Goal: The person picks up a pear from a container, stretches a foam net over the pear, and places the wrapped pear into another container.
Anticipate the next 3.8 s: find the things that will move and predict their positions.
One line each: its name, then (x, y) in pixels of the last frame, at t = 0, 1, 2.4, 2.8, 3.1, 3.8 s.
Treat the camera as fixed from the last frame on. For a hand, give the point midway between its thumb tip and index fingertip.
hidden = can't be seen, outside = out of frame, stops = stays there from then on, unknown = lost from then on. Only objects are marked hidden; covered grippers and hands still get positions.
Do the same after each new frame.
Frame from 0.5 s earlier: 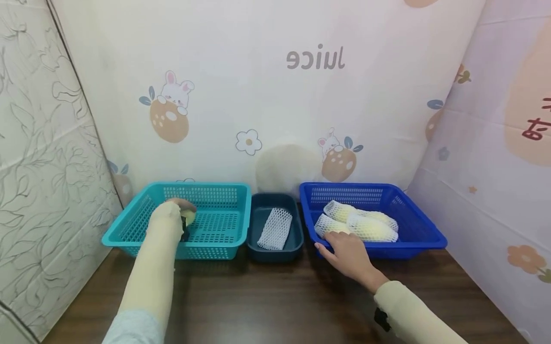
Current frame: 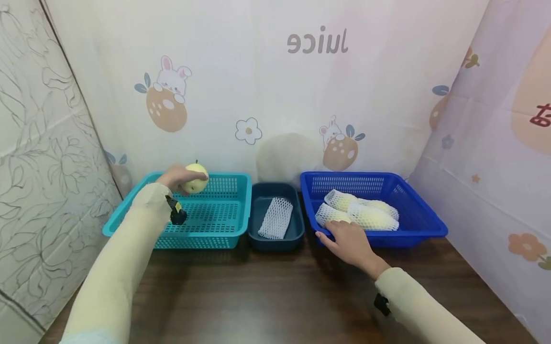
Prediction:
yellow pear: (195, 179) (252, 219) (275, 264) (276, 266) stops
left hand: (207, 175) (263, 219) (284, 267) stops
right hand: (329, 234) (275, 219) (283, 265) (283, 268) (287, 254) (285, 193)

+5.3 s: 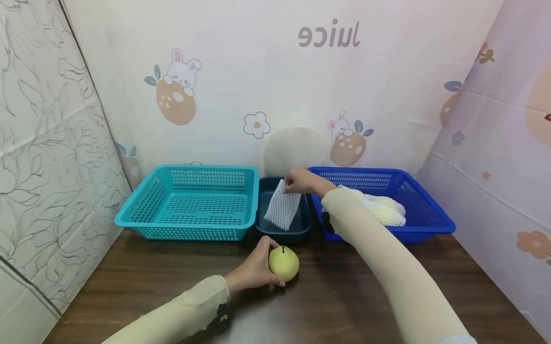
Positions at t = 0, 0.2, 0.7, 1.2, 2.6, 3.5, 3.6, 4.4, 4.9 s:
white foam net sleeve: (283, 204) (284, 197) (290, 193) (297, 217) (282, 221) (269, 221) (266, 221) (288, 231) (279, 249)
left hand: (290, 266) (289, 266) (289, 266) (290, 266) (282, 230) (286, 218) (285, 216) (281, 220) (278, 236)
right hand: (292, 190) (294, 183) (306, 182) (313, 206) (303, 216) (291, 224) (291, 224) (302, 218) (298, 241)

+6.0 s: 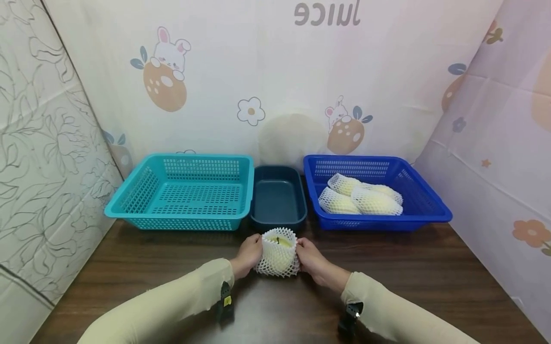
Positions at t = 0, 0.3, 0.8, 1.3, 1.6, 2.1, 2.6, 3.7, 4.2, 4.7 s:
yellow pear: (279, 254) (277, 255) (277, 244) (276, 242) (275, 241) (277, 243) (278, 244) (365, 158) (369, 164) (371, 171)
white foam net sleeve: (278, 253) (277, 251) (277, 240) (275, 238) (272, 236) (275, 238) (276, 239) (361, 154) (364, 161) (366, 170)
left hand: (271, 243) (271, 236) (276, 226) (280, 231) (278, 231) (281, 235) (283, 237) (245, 203) (249, 216) (249, 218)
right hand: (301, 249) (299, 249) (296, 234) (295, 231) (304, 218) (281, 240) (282, 241) (372, 161) (379, 166) (382, 174)

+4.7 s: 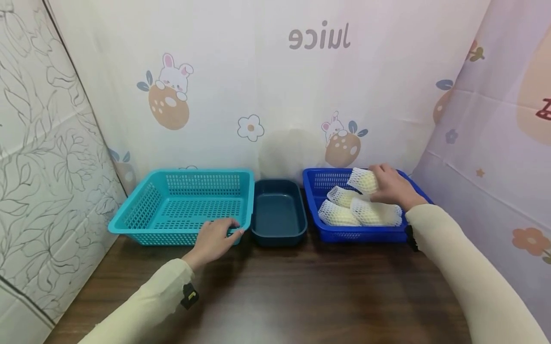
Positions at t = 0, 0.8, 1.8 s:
right hand: (379, 184) (374, 188) (363, 181)

